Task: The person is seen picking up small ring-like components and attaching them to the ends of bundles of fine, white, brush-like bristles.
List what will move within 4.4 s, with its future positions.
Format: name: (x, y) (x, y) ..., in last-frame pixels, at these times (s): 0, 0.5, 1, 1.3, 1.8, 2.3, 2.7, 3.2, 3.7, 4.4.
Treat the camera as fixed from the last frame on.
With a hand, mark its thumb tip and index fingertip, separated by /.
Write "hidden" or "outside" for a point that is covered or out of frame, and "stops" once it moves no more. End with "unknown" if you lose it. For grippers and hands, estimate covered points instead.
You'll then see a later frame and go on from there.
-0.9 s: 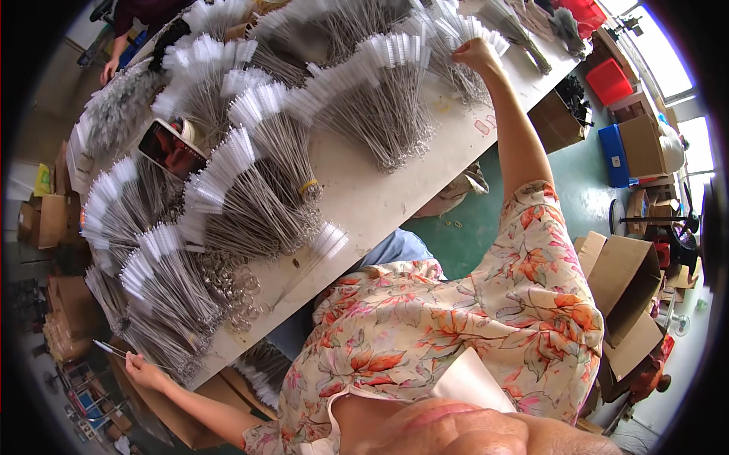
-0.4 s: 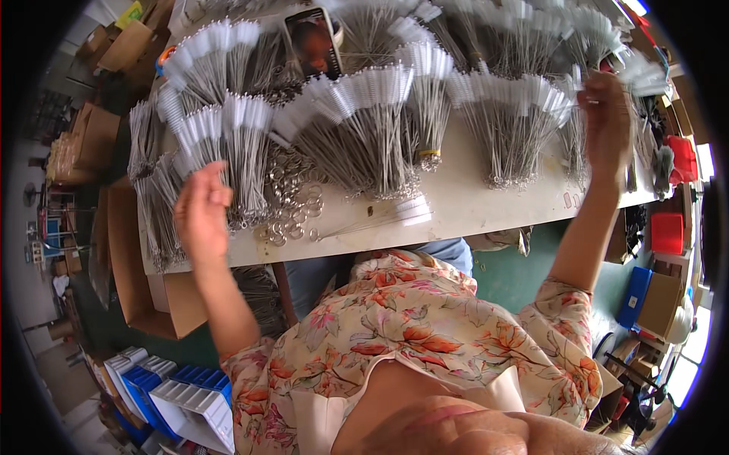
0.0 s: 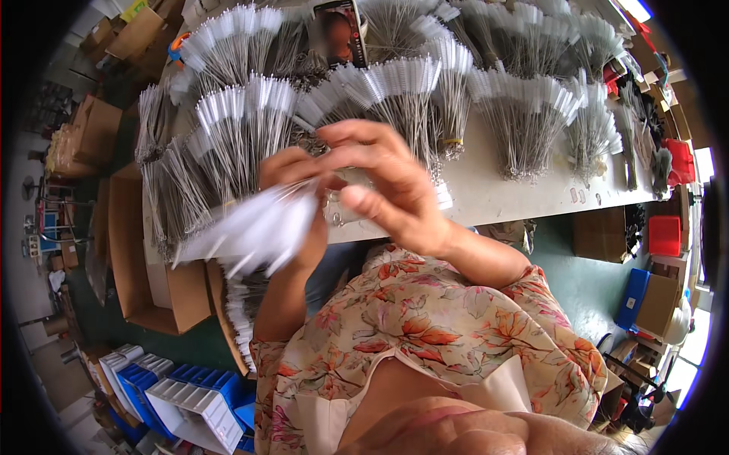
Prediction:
bunch of thin white-bristled wire brushes: (268, 218) (368, 135) (368, 236) (397, 231) (397, 216) (390, 218) (348, 225) (324, 193) (328, 220) (316, 231)
small set of white-tipped wire brushes: (437, 198) (437, 198) (437, 198) (437, 198) (398, 215) (401, 216) (350, 225) (328, 192) (333, 220) (323, 231)
small metal ring: hidden hidden hidden hidden hidden hidden (333, 218) (321, 188) (315, 197) (302, 217)
left hand: (326, 175)/(317, 161) (357, 208)/(328, 163) (367, 248)/(359, 229) (376, 235)/(367, 221) (331, 220)/(323, 222) (327, 221)/(328, 212) (327, 219)/(330, 202) (316, 196)/(312, 171) (311, 192)/(312, 181) (292, 214)/(299, 210)
right hand: (349, 196)/(328, 166) (386, 139)/(375, 153) (367, 233)/(367, 239) (408, 230)/(404, 232) (403, 215)/(401, 212) (355, 235)/(350, 229) (352, 226)/(351, 227) (334, 191)/(329, 191) (338, 202)/(332, 195) (323, 220)/(318, 213)

